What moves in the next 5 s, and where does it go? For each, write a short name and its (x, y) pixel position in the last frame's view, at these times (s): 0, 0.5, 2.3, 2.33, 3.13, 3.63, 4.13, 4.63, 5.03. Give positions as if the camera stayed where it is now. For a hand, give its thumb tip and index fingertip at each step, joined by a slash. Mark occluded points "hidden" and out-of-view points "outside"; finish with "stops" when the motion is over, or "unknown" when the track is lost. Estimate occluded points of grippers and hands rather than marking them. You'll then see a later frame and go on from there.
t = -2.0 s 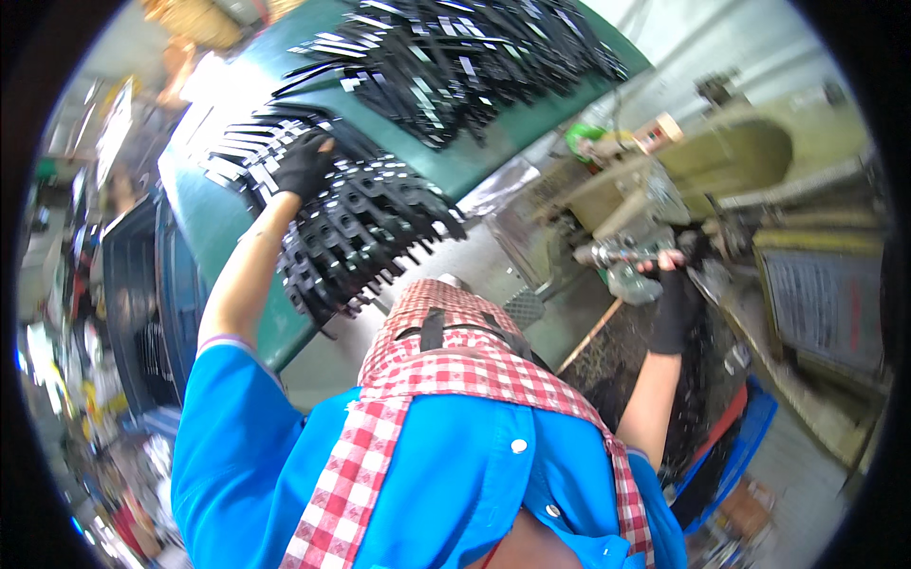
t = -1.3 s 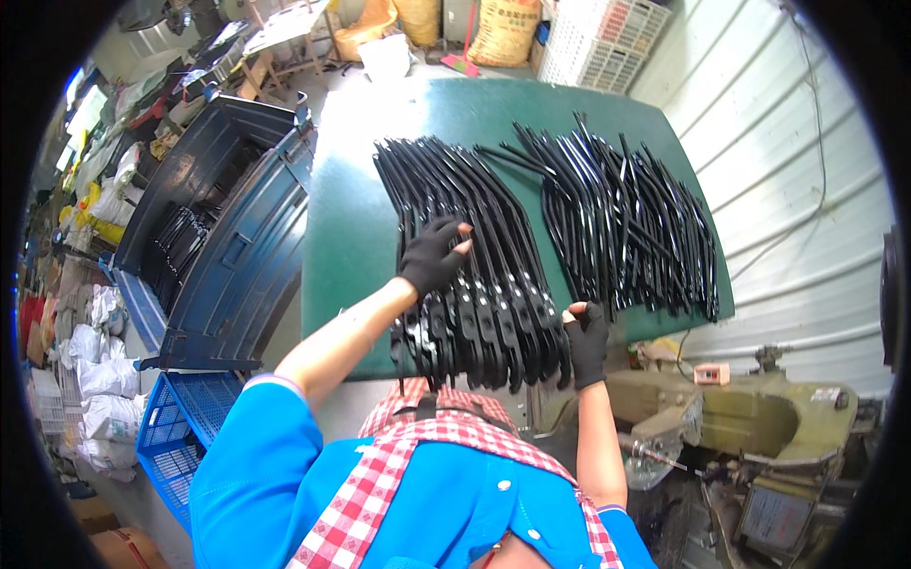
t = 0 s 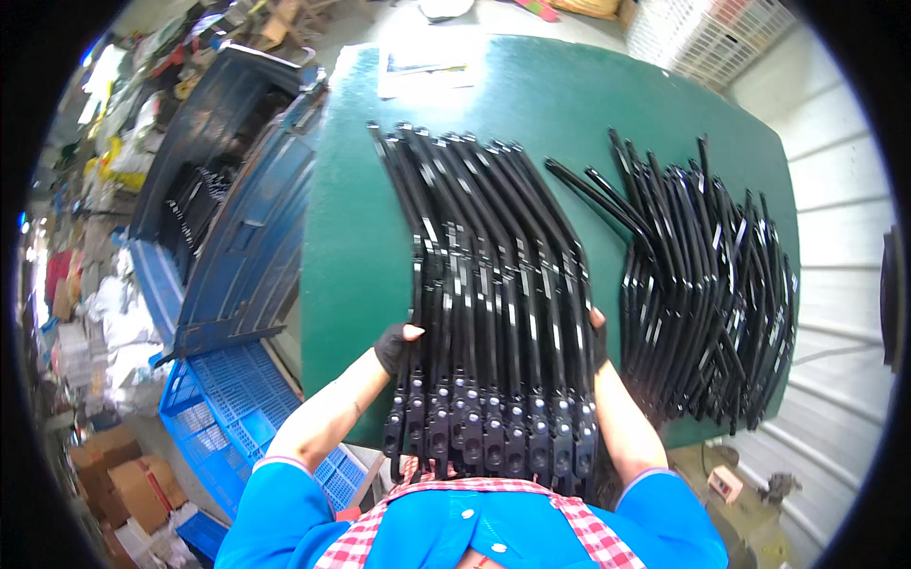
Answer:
bundle of black bent tubes with plastic fittings: (495, 299) (458, 319) (337, 443) (339, 446) (330, 403) (329, 403) (311, 383) (311, 383) hidden
left hand: (418, 332)/(450, 316) (404, 354)/(445, 343) (375, 460)/(362, 438) (375, 462)/(362, 440) (382, 387)/(378, 404) (379, 392)/(373, 401) (449, 404)/(446, 408) (298, 422)/(299, 422) (233, 327)/(236, 317)
right hand: (586, 304)/(551, 296) (552, 298)/(529, 309) (326, 320)/(337, 334) (326, 324)/(338, 337) (346, 358)/(330, 357) (329, 350)/(324, 345) (366, 352)/(350, 348) (383, 350)/(386, 344) (397, 430)/(401, 422)

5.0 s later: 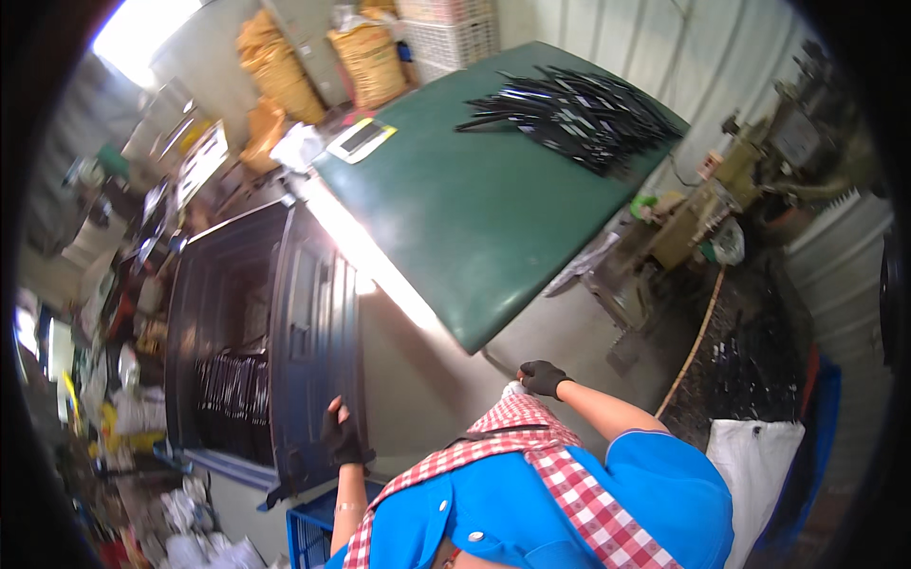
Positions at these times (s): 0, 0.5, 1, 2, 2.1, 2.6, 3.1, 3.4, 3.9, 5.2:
black bent metal tube: hidden hidden hidden (562, 172) (591, 185) (681, 146) (672, 163) (708, 153) (701, 176) (699, 153)
black plastic fitting with strap: hidden hidden hidden (733, 356) (736, 348) (724, 307) (711, 293) (717, 287) (734, 292) (742, 240)
left hand: (343, 417)/(340, 407) (508, 230)/(508, 209) (526, 167)/(534, 149) (556, 213)/(563, 207) (584, 229)/(592, 223) (619, 72)/(630, 97) (580, 75)/(605, 96) (597, 83)/(617, 106) (668, 193)/(659, 169) (655, 153)/(641, 154)
right hand: (522, 379)/(521, 376) (606, 368)/(606, 365) (704, 389)/(724, 382) (732, 356)/(738, 359) (741, 351)/(745, 353) (724, 301)/(724, 297) (707, 287)/(706, 285) (712, 279)/(716, 282) (733, 285)/(742, 284) (741, 242)/(749, 237)

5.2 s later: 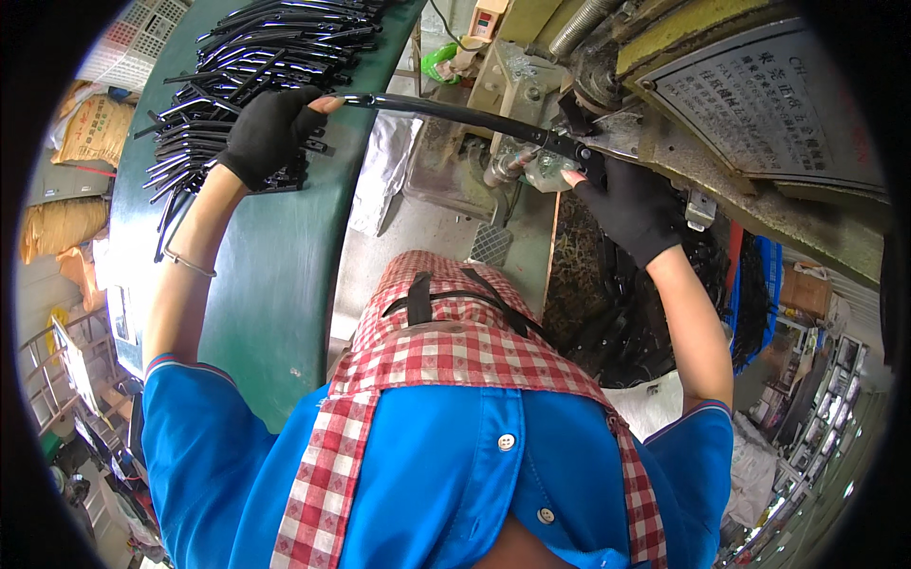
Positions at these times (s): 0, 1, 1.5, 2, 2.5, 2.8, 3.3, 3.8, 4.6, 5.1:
black bent metal tube: (373, 101) (354, 105) (356, 111) (191, 265) (213, 267) stops
black plastic fitting with strap: (578, 151) (566, 163) (580, 144) (318, 276) (303, 284) stops
black bent metal tube: hidden hidden hidden hidden hidden (226, 178) (202, 133) (366, 188) (374, 204) (371, 178)
black plastic fitting with strap: hidden hidden hidden hidden hidden hidden hidden (667, 228) (587, 215) (576, 188)
left hand: (335, 103)/(326, 104) (422, 119)/(428, 101) (476, 145)/(484, 127) (255, 252)/(259, 236) (237, 179)/(239, 155) (240, 180)/(241, 162) (219, 135)/(217, 126) (448, 204)/(422, 189) (468, 220)/(436, 205) (465, 193)/(434, 180)
right hand: (568, 173)/(589, 150) (543, 205)/(547, 198) (546, 153)/(559, 146) (585, 150)/(581, 149) (556, 142)/(552, 135) (563, 135)/(561, 130) (634, 212)/(641, 210) (714, 239)/(707, 236) (681, 209)/(669, 223) (668, 177)/(656, 193)

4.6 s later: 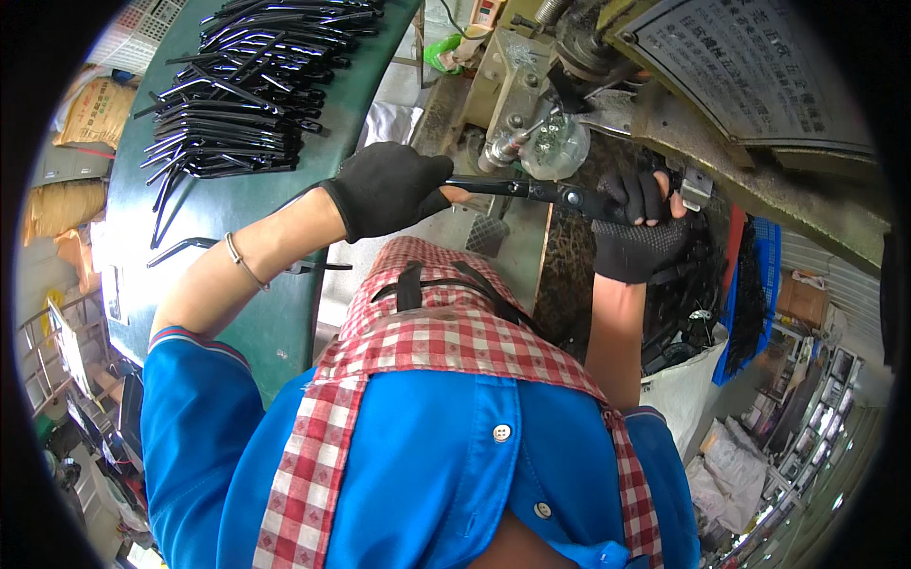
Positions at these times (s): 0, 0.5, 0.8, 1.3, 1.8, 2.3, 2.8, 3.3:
black bent metal tube: (363, 182) (361, 155) (367, 112) (370, 78) (387, 71) (402, 74) (378, 75) (364, 116)
black plastic fitting with strap: (581, 201) (570, 174) (586, 142) (588, 142) (587, 139) (576, 148) (570, 155) (577, 130)
left hand: (457, 200)/(427, 186) (455, 174)/(425, 160) (468, 131)/(441, 114) (480, 112)/(454, 94) (478, 108)/(459, 90) (478, 106)/(460, 91) (451, 111)/(447, 93) (464, 137)/(475, 122)
right hand: (678, 198)/(665, 213) (665, 166)/(652, 181) (687, 134)/(671, 147) (666, 142)/(649, 161) (595, 180)/(619, 177) (563, 164)/(589, 149) (534, 227)/(540, 220) (557, 152)/(565, 152)

